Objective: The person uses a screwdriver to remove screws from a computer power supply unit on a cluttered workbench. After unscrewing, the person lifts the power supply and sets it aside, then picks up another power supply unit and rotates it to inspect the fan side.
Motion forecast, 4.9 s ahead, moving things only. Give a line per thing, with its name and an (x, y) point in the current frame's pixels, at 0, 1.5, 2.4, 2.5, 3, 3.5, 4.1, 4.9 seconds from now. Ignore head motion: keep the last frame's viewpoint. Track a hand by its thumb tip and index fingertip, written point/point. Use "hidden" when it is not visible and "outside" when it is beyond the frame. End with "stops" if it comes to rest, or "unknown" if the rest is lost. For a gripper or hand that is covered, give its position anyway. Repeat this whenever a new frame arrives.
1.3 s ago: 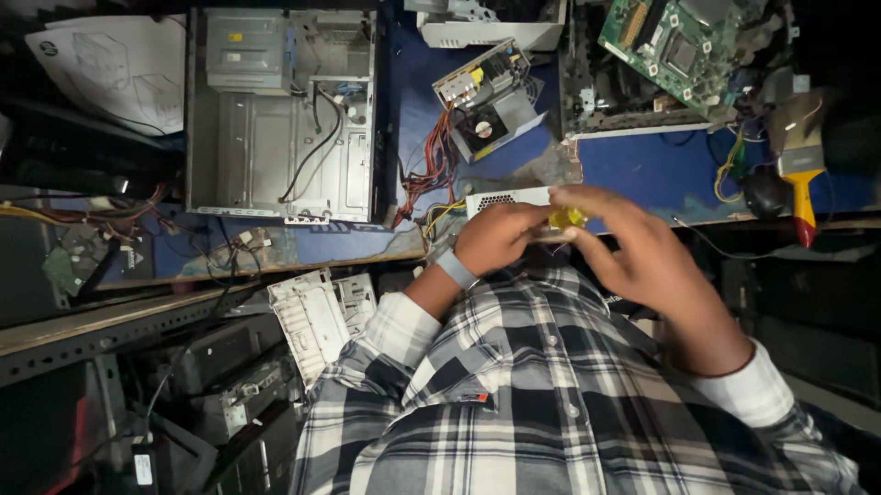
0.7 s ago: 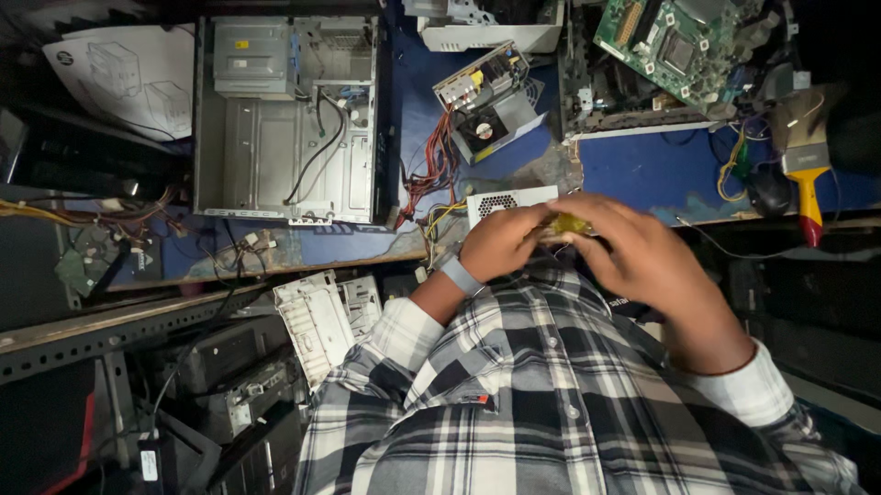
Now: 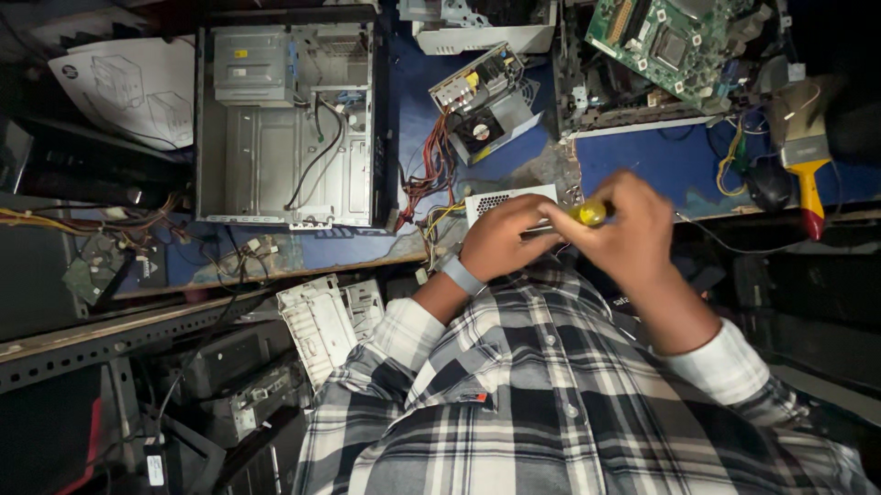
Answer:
yellow-handled screwdriver: (581, 216) (574, 210) (583, 208) (575, 201) (574, 194) (590, 212) (602, 195) (586, 207)
silver power supply with honeycomb vent: (511, 201) (517, 196) (520, 192) (521, 190) (522, 188) (529, 204) stops
left hand: (556, 238)/(555, 215) (544, 225)/(564, 202) (559, 227)/(563, 206) (553, 218)/(562, 199) (554, 215)/(562, 194) (495, 235)/(496, 183) stops
right hand: (550, 208)/(595, 203) (571, 228)/(570, 189) (542, 203)/(586, 190) (556, 219)/(577, 181) (552, 219)/(565, 178) (573, 230)/(612, 215) (590, 156)/(591, 139) (559, 184)/(566, 214)

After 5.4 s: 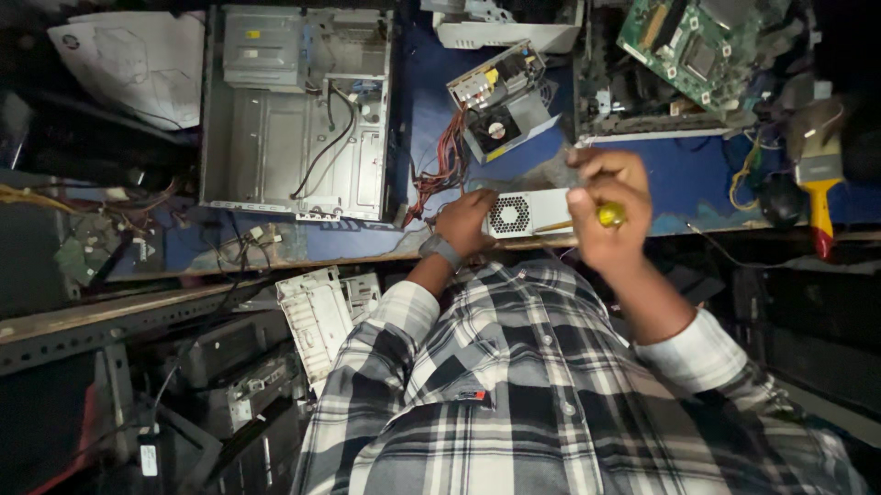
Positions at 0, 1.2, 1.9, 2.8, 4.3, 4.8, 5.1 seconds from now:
yellow-handled screwdriver: (597, 217) (604, 215) (633, 163) (594, 168) (581, 150) (594, 151) (603, 160)
silver power supply with honeycomb vent: (530, 213) (532, 214) (534, 211) (534, 211) (538, 211) (548, 213) (550, 217)
left hand: (493, 241)/(498, 193) (495, 241)/(501, 193) (501, 241)/(497, 188) (499, 240)/(499, 188) (504, 243)/(505, 188) (563, 183)/(558, 174) (565, 191)/(566, 183)
right hand: (575, 198)/(586, 207) (580, 183)/(582, 217) (625, 128)/(629, 169) (571, 151)/(571, 142) (544, 157)/(532, 161) (555, 136)/(553, 132) (577, 186)/(597, 185)

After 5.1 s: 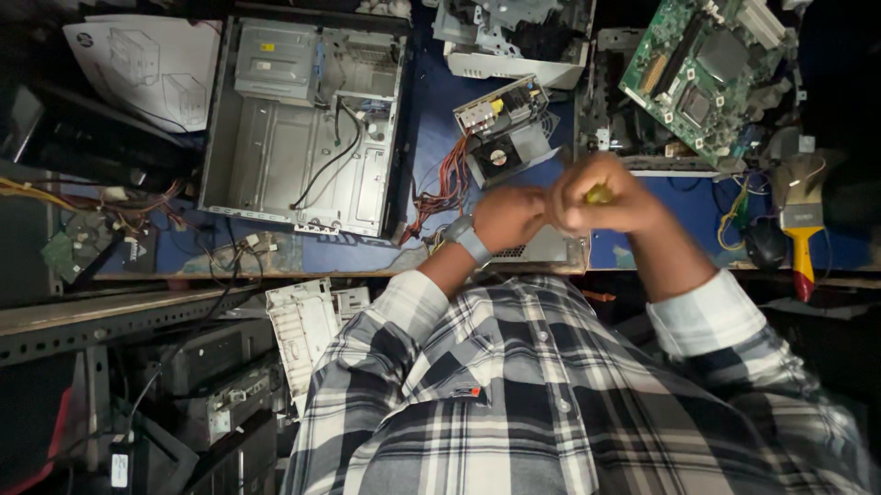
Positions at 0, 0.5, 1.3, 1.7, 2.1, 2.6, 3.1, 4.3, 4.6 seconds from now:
yellow-handled screwdriver: (589, 197) (613, 178) (595, 181) (584, 201) (581, 185) (590, 184) (593, 172) (593, 181) (579, 185)
left hand: (552, 222)/(554, 215) (483, 262)/(493, 218) (487, 262)/(493, 216) stops
right hand: (564, 220)/(583, 220) (610, 129)/(611, 158) (575, 147)/(580, 156) (562, 210)/(579, 216) (544, 178)/(544, 175) (570, 157)/(573, 196) (560, 170)/(562, 169) (572, 163)/(591, 197) (558, 163)/(576, 197)

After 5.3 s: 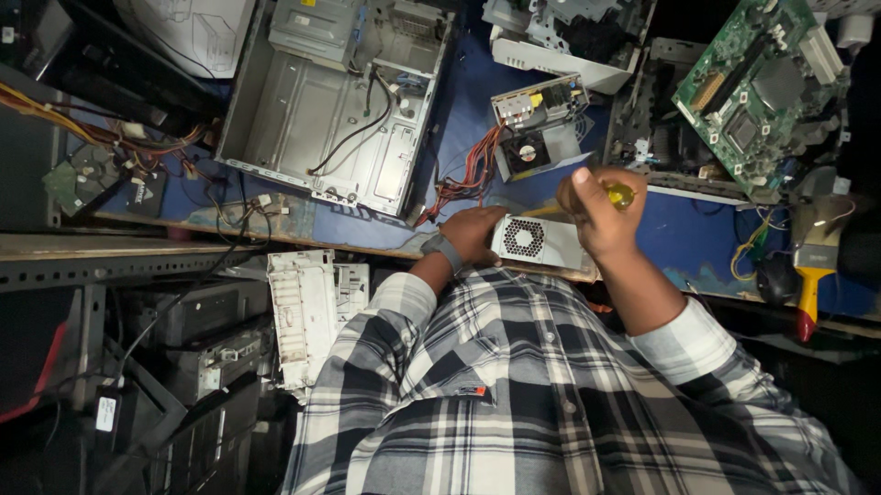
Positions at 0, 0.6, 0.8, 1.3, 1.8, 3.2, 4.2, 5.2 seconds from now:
yellow-handled screwdriver: (606, 198) (558, 205) (552, 207) (577, 206) (569, 236) (569, 229) (595, 203) (602, 218)
silver power supply with honeycomb vent: (541, 243) (534, 243) (542, 247) (541, 242) (541, 245) (555, 257) stops
left hand: (495, 265)/(506, 210) (526, 231)/(526, 210) (526, 224)/(528, 215) (494, 266)/(503, 213) (498, 269)/(505, 214) (540, 232)/(541, 222) (508, 269)/(519, 218) (511, 271)/(520, 219)
right hand: (583, 174)/(594, 212) (536, 202)/(541, 203) (529, 228)/(535, 220) (568, 168)/(560, 196) (545, 259)/(566, 251) (543, 242)/(540, 213) (571, 184)/(553, 174) (583, 184)/(576, 169)

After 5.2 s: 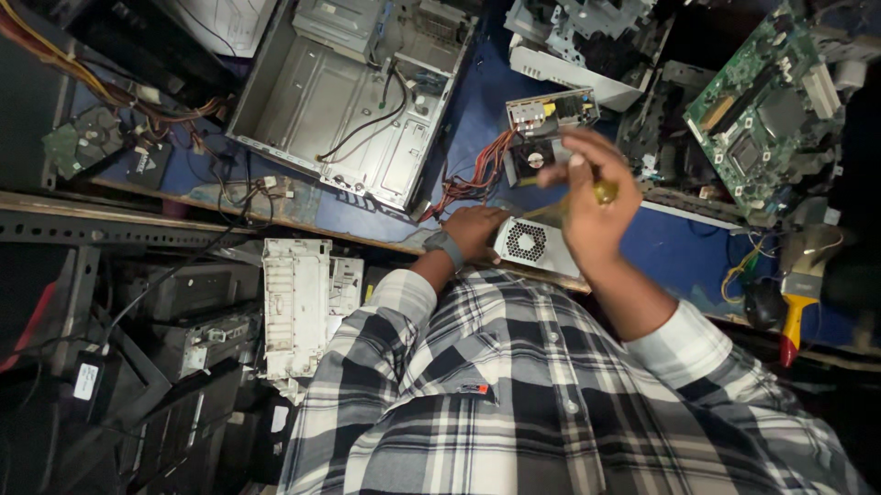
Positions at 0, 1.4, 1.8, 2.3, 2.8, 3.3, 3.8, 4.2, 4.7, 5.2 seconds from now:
yellow-handled screwdriver: (589, 197) (581, 195) (565, 210) (575, 196) (569, 204) (552, 209) (560, 213) (546, 222) (551, 216) (533, 215)
left hand: (495, 263)/(508, 213) (494, 267)/(509, 218) (494, 267)/(508, 219) (493, 268)/(509, 218) (529, 223)/(536, 210) (530, 225)/(529, 213) (491, 263)/(503, 216) (492, 271)/(506, 216) stops
right hand: (573, 162)/(567, 147) (552, 166)/(562, 162) (568, 215)/(567, 179) (548, 166)/(548, 155) (534, 174)/(551, 161) (577, 214)/(578, 202) (577, 218)/(594, 206) (584, 233)/(593, 229) (590, 230)/(593, 220) (572, 220)/(581, 219)

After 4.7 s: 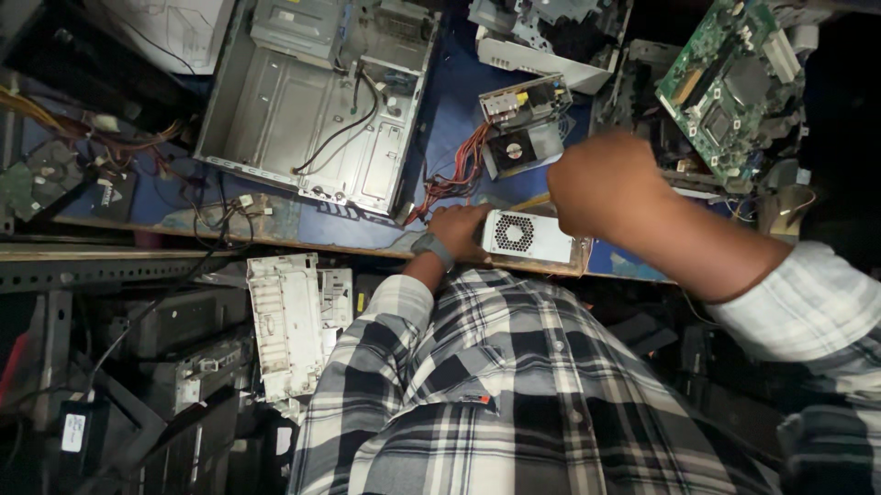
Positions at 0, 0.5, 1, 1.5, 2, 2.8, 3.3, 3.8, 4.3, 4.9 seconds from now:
yellow-handled screwdriver: (544, 199) (526, 200) (538, 196) (589, 230) (589, 262) (584, 266) (523, 267) (524, 255) stops
right hand: (583, 209)/(585, 199) (565, 201)/(573, 199) (575, 206)/(580, 194) (605, 243)/(637, 240) (611, 267)/(638, 279) (605, 269)/(625, 273) (563, 275)/(570, 269) (560, 263)/(566, 257) stops

